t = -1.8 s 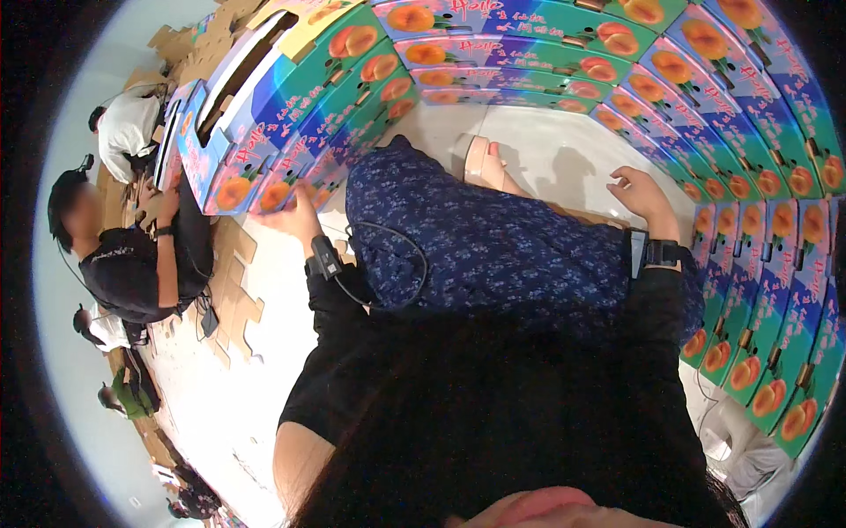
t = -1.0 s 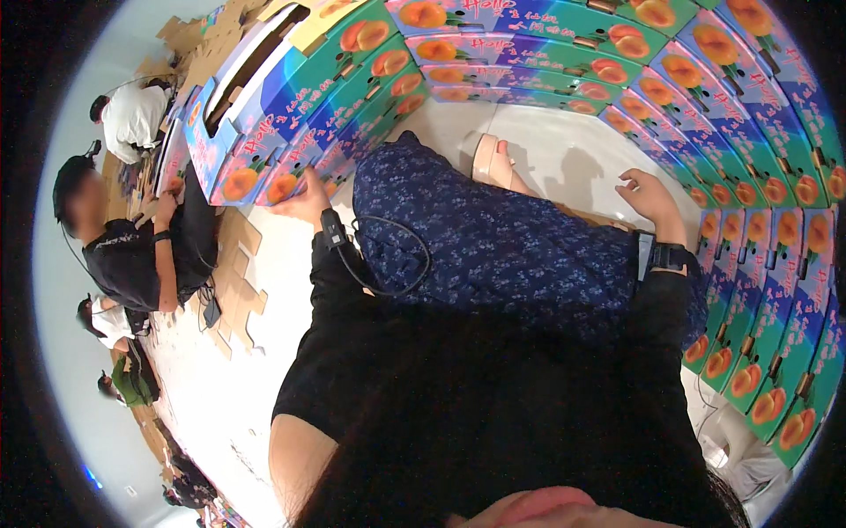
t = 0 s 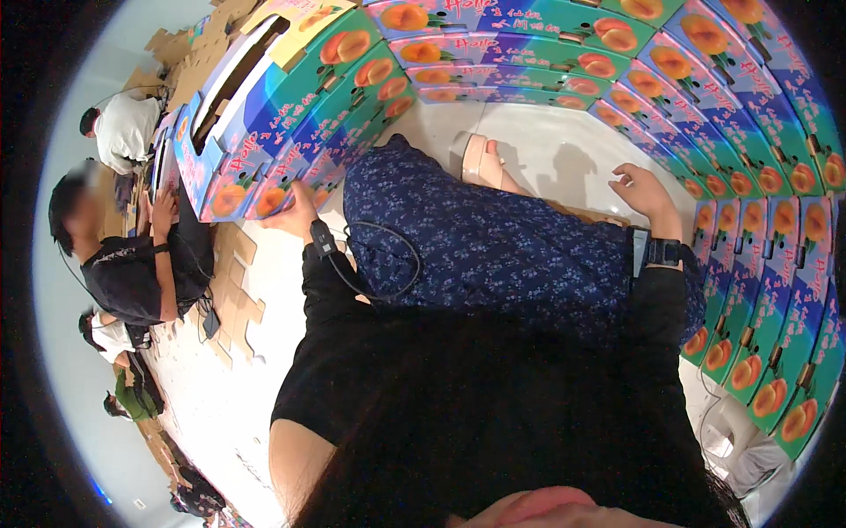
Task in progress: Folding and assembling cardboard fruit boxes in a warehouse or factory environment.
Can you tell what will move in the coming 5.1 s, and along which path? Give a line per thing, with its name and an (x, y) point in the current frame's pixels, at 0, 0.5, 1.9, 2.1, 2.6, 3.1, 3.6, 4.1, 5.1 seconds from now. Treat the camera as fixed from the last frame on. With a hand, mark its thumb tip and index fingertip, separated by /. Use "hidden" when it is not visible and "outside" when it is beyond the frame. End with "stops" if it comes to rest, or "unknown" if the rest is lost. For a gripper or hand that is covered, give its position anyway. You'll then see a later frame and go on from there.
stack of peach-print cardboard boxes: (303, 121) (305, 123) hidden hidden (306, 137) (295, 139) stops
peach-print cardboard box: (164, 156) (164, 156) (164, 156) (164, 156) (164, 156) (164, 156) (164, 156) (225, 80) (224, 83)
left hand: (295, 178)/(258, 220) (334, 199)/(288, 222) unknown

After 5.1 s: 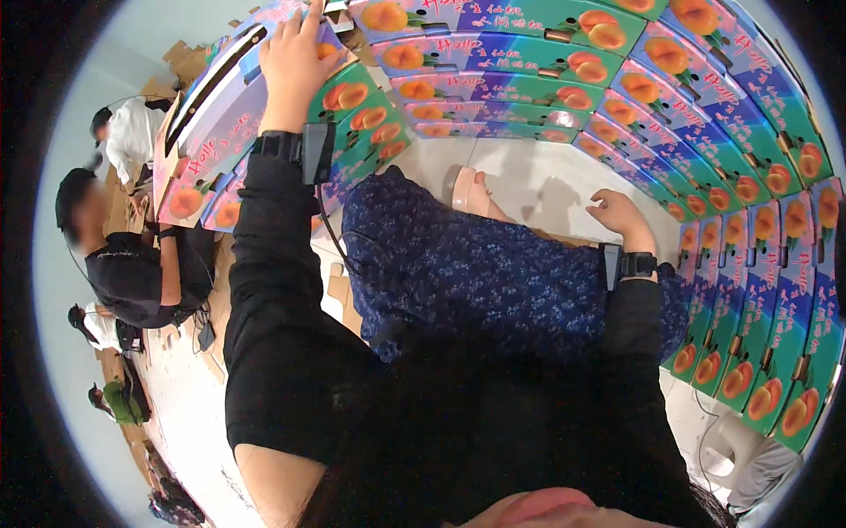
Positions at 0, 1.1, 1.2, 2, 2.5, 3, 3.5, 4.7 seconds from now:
left hand: (343, 45)/(321, 1) (161, 187)/(175, 181) (161, 188)/(174, 183) (162, 202)/(176, 187) (163, 204)/(174, 191) (161, 205)/(174, 192) (162, 203)/(175, 192) (212, 226)/(224, 212)

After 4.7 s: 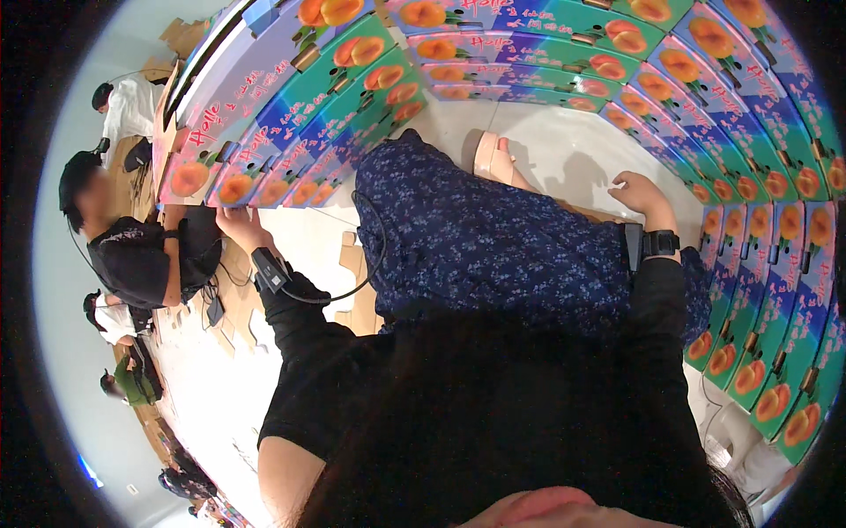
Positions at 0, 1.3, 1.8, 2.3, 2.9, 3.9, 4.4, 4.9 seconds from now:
left hand: (215, 203)/(227, 187) (252, 192)/(246, 200) (264, 185)/(241, 197) (240, 204)/(238, 199) (245, 203)/(244, 201) (286, 189)/(277, 188) (283, 195)/(280, 196) (283, 196)/(282, 200)

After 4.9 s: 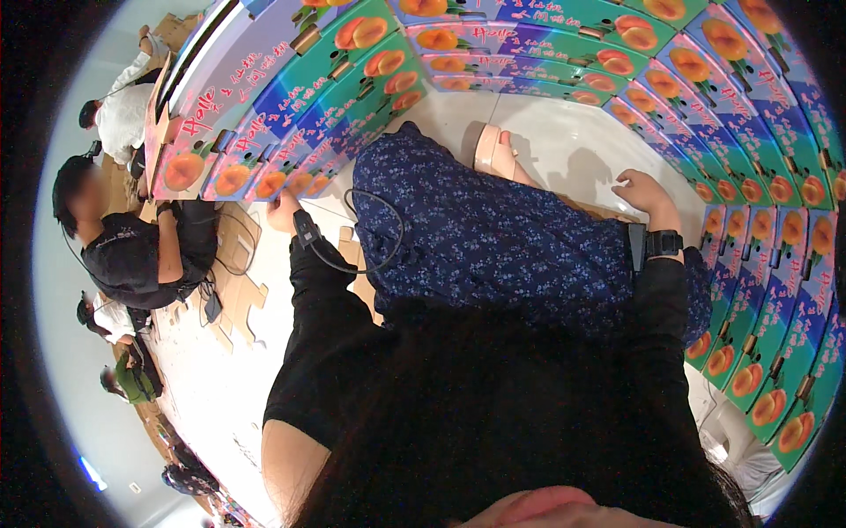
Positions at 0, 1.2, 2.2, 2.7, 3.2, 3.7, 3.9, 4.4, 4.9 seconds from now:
left hand: (280, 188)/(279, 192) (293, 173)/(276, 189) (317, 165)/(267, 207) (317, 163)/(263, 207) (318, 169)/(267, 205) (320, 169)/(269, 204) (321, 168)/(271, 202) (319, 167)/(270, 200) (320, 172)/(284, 198)

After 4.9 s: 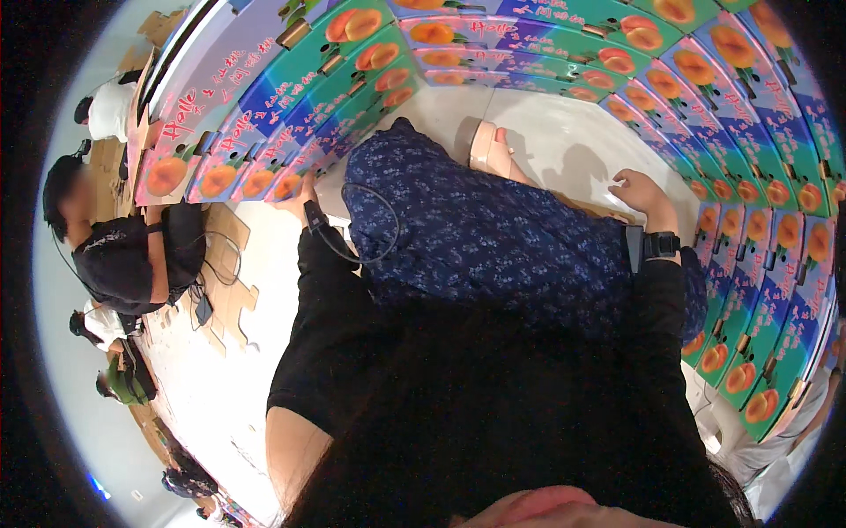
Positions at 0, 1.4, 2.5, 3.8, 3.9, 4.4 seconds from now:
stack of peach-print cardboard boxes: (293, 112) (290, 113) (247, 144) stops
peach-print cardboard box: hidden (144, 64) (193, 26) (386, 205) (397, 210) (513, 154)
left hand: (305, 171)/(269, 199) (317, 176)/(276, 198) (86, 177)/(96, 154) (254, 294)/(268, 270) (245, 310)/(253, 273) (282, 288)/(292, 102)
right hand: (610, 189)/(616, 177) (610, 189)/(615, 178) (472, 59)/outside (528, 231)/(532, 126) (628, 233)/(600, 164) (690, 465)/(758, 272)

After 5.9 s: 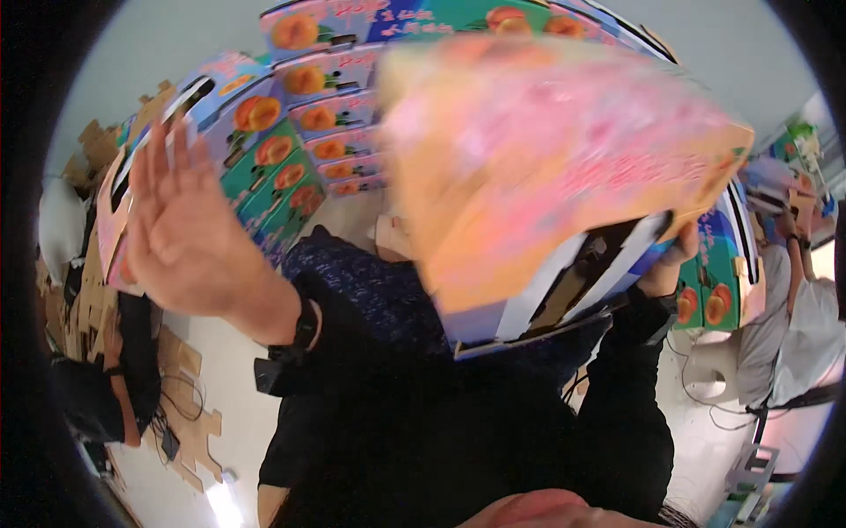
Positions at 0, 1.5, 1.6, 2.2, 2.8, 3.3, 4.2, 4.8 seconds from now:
peach-print cardboard box: (198, 125) (198, 125) (198, 125) (198, 125) (198, 125) (198, 125) (192, 161) (252, 141)
peach-print cardboard box: (555, 191) (744, 258) (745, 259) (776, 240) (756, 202) (741, 207) (733, 220) (733, 220)
left hand: (141, 213)/(154, 144) (418, 165)/(417, 172) (418, 166)/(417, 173) (417, 174)/(418, 179) (405, 178)/(405, 182) (366, 168)/(362, 170) (282, 117)/(276, 61) (260, 182)/(221, 133)
right hand: (681, 241)/(654, 187) (758, 361)/(776, 367) (756, 361)/(782, 367) (768, 329)/(802, 320) (755, 270)/(784, 242) (730, 240)/(747, 218) (482, 226)/(482, 221) (481, 230)/(479, 222)

